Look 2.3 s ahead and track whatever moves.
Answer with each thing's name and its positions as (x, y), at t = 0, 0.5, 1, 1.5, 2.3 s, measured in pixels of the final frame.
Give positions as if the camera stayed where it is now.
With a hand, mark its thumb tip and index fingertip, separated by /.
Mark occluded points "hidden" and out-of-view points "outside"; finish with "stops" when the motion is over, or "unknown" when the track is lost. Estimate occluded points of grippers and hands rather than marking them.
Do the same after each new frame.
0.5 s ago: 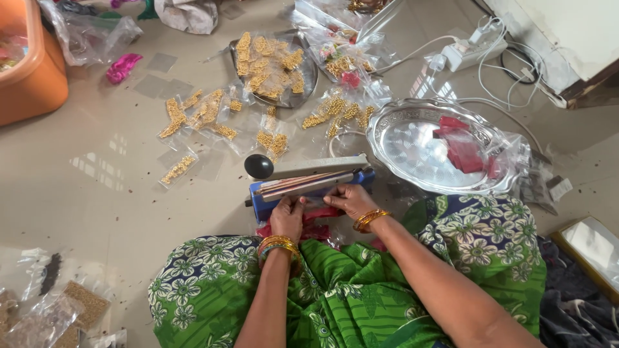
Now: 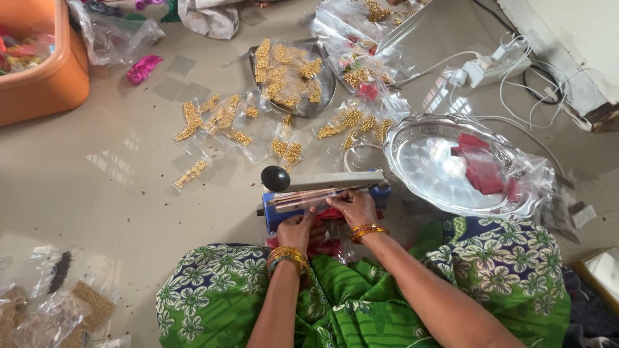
blue heat sealer with grey lever and black knob: (327, 187) (327, 187) (325, 181) (321, 190) (327, 203)
small clear packet with red contents: (326, 211) (324, 207) (329, 202) (323, 208) (317, 223)
left hand: (310, 206)/(313, 220) (312, 204)/(316, 212) (300, 200)/(303, 201) (291, 204)/(294, 196) (301, 214)/(310, 221)
right hand: (328, 200)/(334, 200) (338, 183)/(342, 187) (219, 195)/(237, 176) (216, 192)/(241, 184) (320, 232)/(327, 207)

